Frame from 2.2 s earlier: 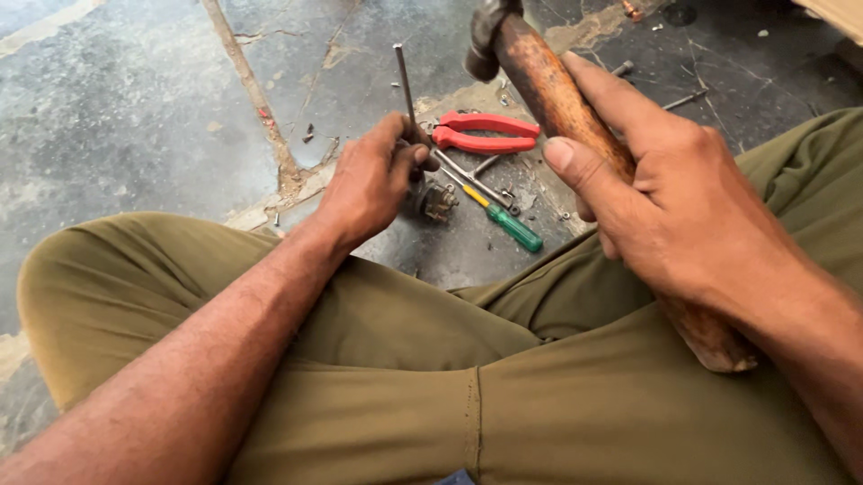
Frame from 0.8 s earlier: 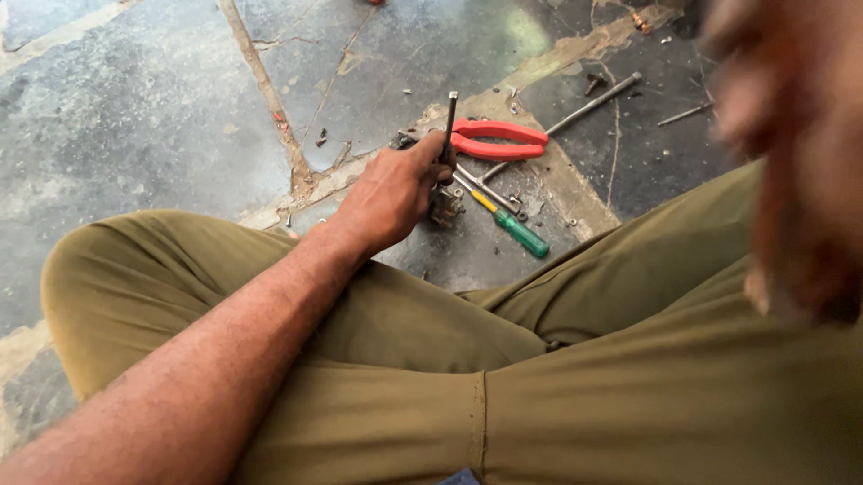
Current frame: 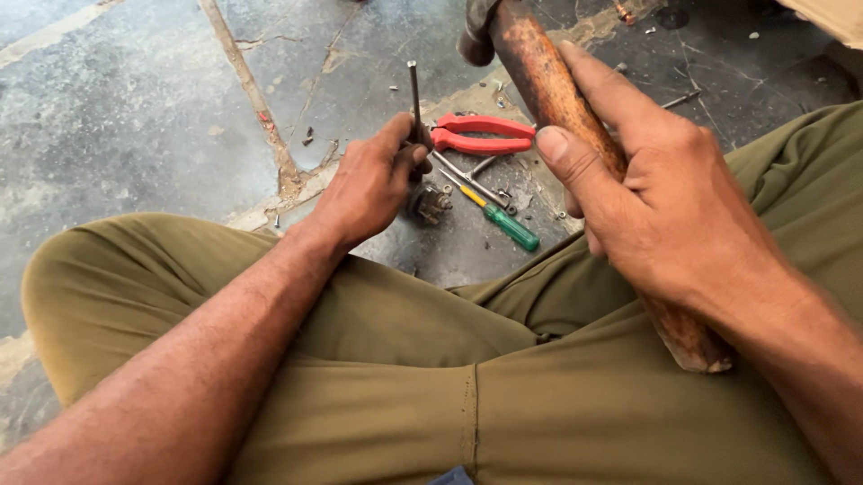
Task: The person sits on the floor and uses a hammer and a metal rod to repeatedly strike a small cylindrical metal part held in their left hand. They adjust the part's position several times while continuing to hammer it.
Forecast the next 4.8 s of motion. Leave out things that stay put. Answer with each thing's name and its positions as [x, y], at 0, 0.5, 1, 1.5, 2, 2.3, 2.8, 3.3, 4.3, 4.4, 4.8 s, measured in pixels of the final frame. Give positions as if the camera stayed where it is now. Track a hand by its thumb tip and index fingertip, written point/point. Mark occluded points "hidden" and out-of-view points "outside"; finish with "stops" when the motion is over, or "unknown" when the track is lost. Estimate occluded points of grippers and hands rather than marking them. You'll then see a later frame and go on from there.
ball-peen hammer with wooden handle: [577, 128] [557, 136] [542, 153] [529, 150] [563, 145] [547, 143] [557, 120] [525, 154] [547, 129] [530, 140] [507, 159]
thin metal rod: [417, 119] [431, 132] [432, 139] [428, 148] [406, 124] [426, 142] [425, 140] [418, 148] [405, 136] [405, 136] [405, 146]
left hand: [417, 149]/[418, 141] [424, 159]/[430, 150] [435, 160]/[429, 153] [430, 164]/[433, 150] [413, 149]/[413, 143] [426, 161]/[428, 147] [427, 158]/[417, 153] [412, 159]/[423, 149] [412, 162]/[401, 152] [409, 167]/[396, 156] [407, 166]/[399, 149]
right hand: [545, 141]/[559, 41] [519, 146]/[535, 34] [519, 177]/[529, 82] [511, 167]/[503, 60] [534, 162]/[540, 70] [514, 160]/[522, 55] [526, 139]/[543, 39] [482, 167]/[501, 73] [511, 146]/[530, 31] [501, 163]/[514, 47] [484, 176]/[489, 80]

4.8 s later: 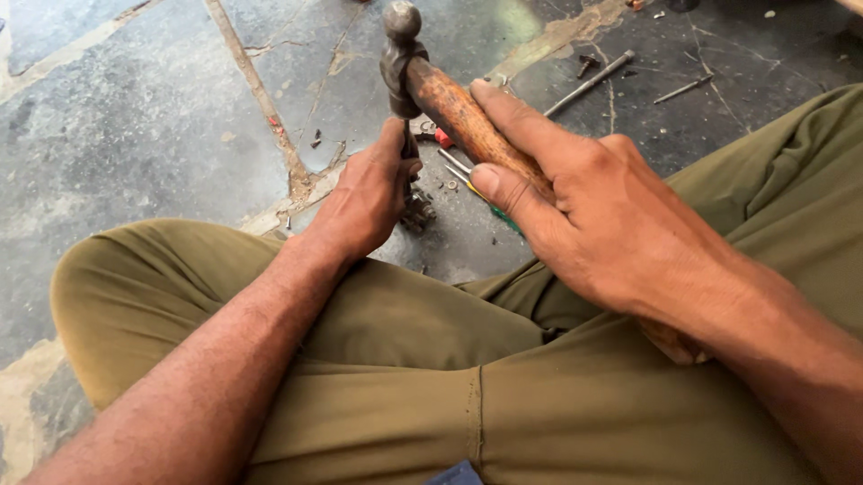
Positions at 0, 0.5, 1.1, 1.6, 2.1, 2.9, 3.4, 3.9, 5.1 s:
ball-peen hammer with wooden handle: [502, 155] [493, 134] [564, 150] [511, 127] [525, 128] stops
thin metal rod: [407, 145] [406, 143] [314, 119] [355, 92] [486, 98] [500, 100] [494, 96] [456, 104] [485, 79]
small cylindrical metal part: [414, 209] [414, 209] [414, 209] [414, 209] [414, 209] [402, 186] [398, 205] [412, 164] [407, 173]
left hand: [411, 165]/[402, 148] [411, 171]/[405, 153] [331, 119]/[333, 121] [364, 116]/[373, 124] [386, 129]/[363, 115] [407, 159]/[356, 165] [397, 235]/[404, 189] [427, 201]/[405, 161] [425, 207]/[399, 158]
right hand: [479, 172]/[483, 77] [473, 151]/[475, 62] [525, 118]/[519, 90] [500, 138]/[506, 100] [488, 64]/[471, 102] [509, 63]/[484, 101] [496, 59]/[476, 99] [437, 122]/[441, 119] [453, 51]/[456, 100]

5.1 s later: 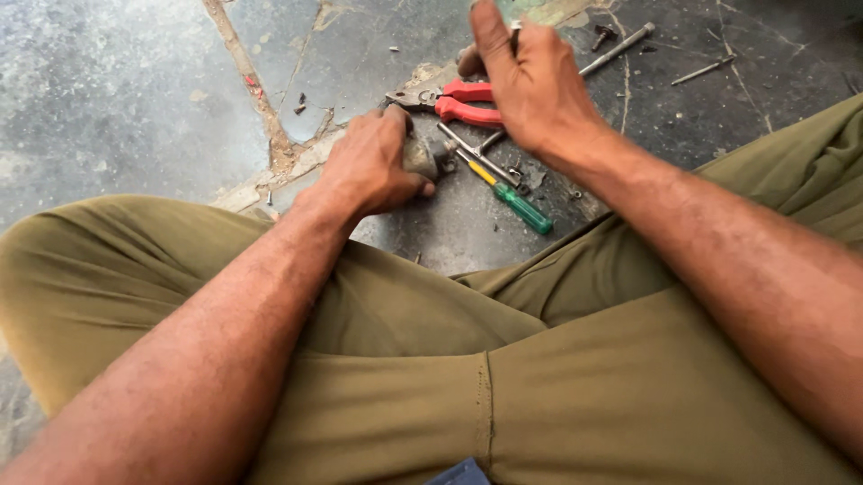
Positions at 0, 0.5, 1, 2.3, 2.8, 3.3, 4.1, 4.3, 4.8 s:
ball-peen hammer with wooden handle: [542, 102] [542, 102] [542, 102] [542, 102] [542, 102] [542, 102] [547, 109] [549, 109] [555, 54]
thin metal rod: [510, 47] [473, 105] [461, 127] [458, 148] [492, 129] [485, 113] [382, 62] [389, 62] [411, 68]
left hand: [426, 190]/[398, 132] [424, 198]/[403, 137] [426, 187]/[402, 139] [414, 195]/[405, 158] [425, 192]/[427, 140] [425, 190]/[423, 130] [408, 87]/[394, 70] [408, 90]/[402, 77] [424, 98]/[422, 99]
right hand: [479, 9]/[471, 69] [456, 46]/[452, 120] [443, 100]/[445, 137] [441, 126]/[434, 162] [489, 99]/[465, 136] [466, 53]/[468, 129] [515, 131]/[559, 99] [519, 130]/[554, 98] [528, 43]/[534, 44]

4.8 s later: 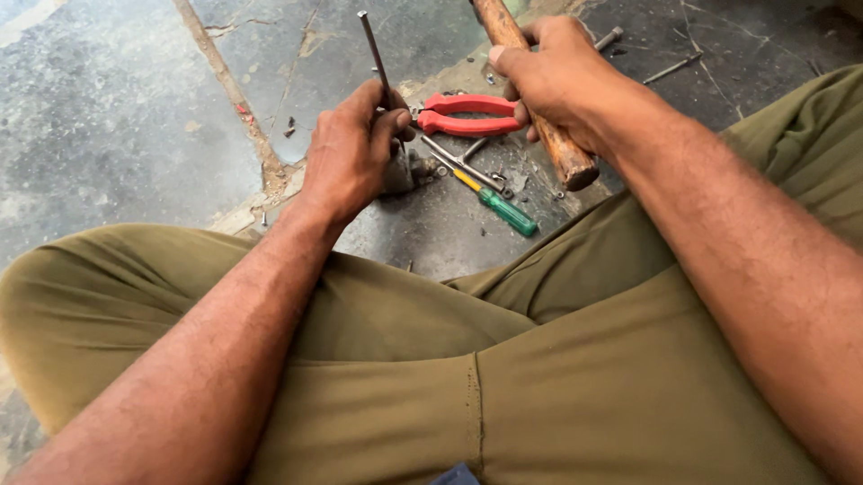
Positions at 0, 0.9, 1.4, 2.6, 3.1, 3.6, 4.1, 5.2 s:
ball-peen hammer with wooden handle: [519, 61] [597, 91] [547, 90] [702, 22] [530, 107] [529, 124] [515, 120] [544, 85]
thin metal rod: [384, 84] [405, 92] [410, 104] [405, 102] [377, 100] [390, 106] [401, 111] [387, 110]
left hand: [399, 110]/[398, 111] [415, 120]/[408, 114] [413, 130]/[404, 122] [412, 131]/[400, 125] [398, 125]/[391, 121] [402, 129]/[400, 126] [404, 137]/[400, 129] [395, 137]/[396, 137]
right hand: [493, 52]/[501, 53] [559, 18]/[551, 62] [498, 101]/[494, 2] [481, 113]/[477, 35] [499, 122]/[501, 22] [495, 138]/[491, 39] [488, 137]/[499, 41] [518, 98]/outside

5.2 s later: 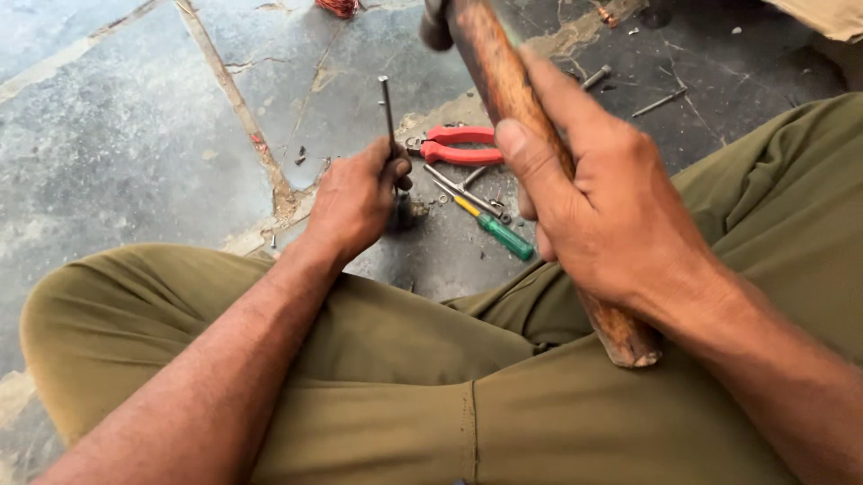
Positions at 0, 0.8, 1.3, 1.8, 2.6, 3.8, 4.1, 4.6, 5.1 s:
ball-peen hammer with wooden handle: [526, 119] [521, 137] [532, 113] [479, 154] [507, 137] [664, 98] [480, 222] [516, 121] [486, 127]
left hand: [399, 160]/[399, 160] [398, 158]/[399, 159] [397, 160]/[398, 160] [400, 159]/[398, 161] [394, 158]/[396, 161] [392, 165]/[395, 164] [382, 170]/[390, 164] [392, 154]/[400, 155] [397, 160]/[404, 160]
right hand: [507, 128]/[501, 37] [499, 145]/[492, 62] [481, 138]/[480, 38] [454, 173]/[464, 91] [481, 133]/[472, 50] [462, 99]/[463, 54] [426, 213]/[422, 139] [496, 117]/[497, 44] [467, 147]/[468, 55]

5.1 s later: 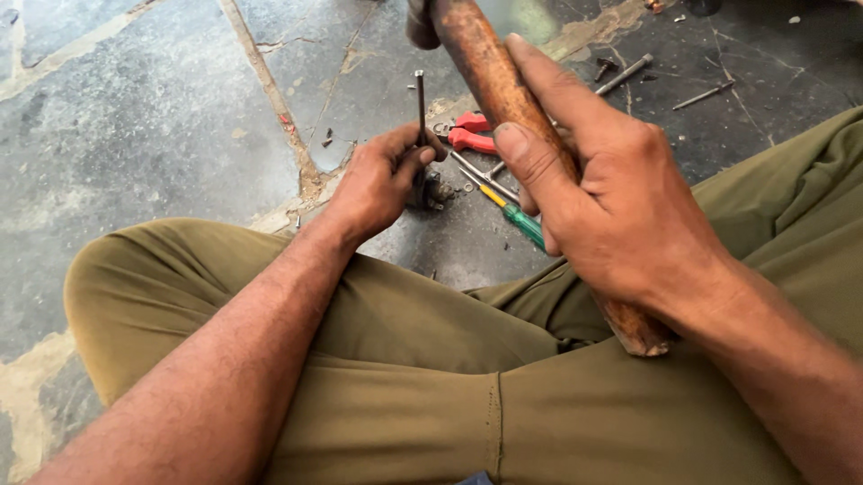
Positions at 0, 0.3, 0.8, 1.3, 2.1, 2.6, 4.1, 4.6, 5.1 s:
ball-peen hammer with wooden handle: [526, 124] [538, 123] [549, 133] [539, 128] [466, 86] [535, 77] [656, 17] [636, 29] [645, 17]
thin metal rod: [422, 127] [422, 127] [427, 131] [425, 130] [431, 142] [465, 149] [419, 115] [438, 120] [444, 121]
small cylindrical metal part: [427, 191] [427, 191] [427, 191] [427, 191] [429, 196] [439, 206] [441, 198] stops
left hand: [426, 154]/[433, 154] [429, 153]/[434, 150] [431, 156]/[433, 154] [433, 155]/[433, 155] [434, 198]/[435, 173] [420, 230]/[444, 175] [431, 129]/[429, 132] [449, 138]/[443, 130] [453, 141]/[447, 137]
right hand: [506, 144]/[512, 50] [513, 112]/[516, 51] [517, 115]/[536, 23] [524, 130]/[533, 41] [420, 113]/[445, 52] [497, 82]/[527, 59] outside outside outside

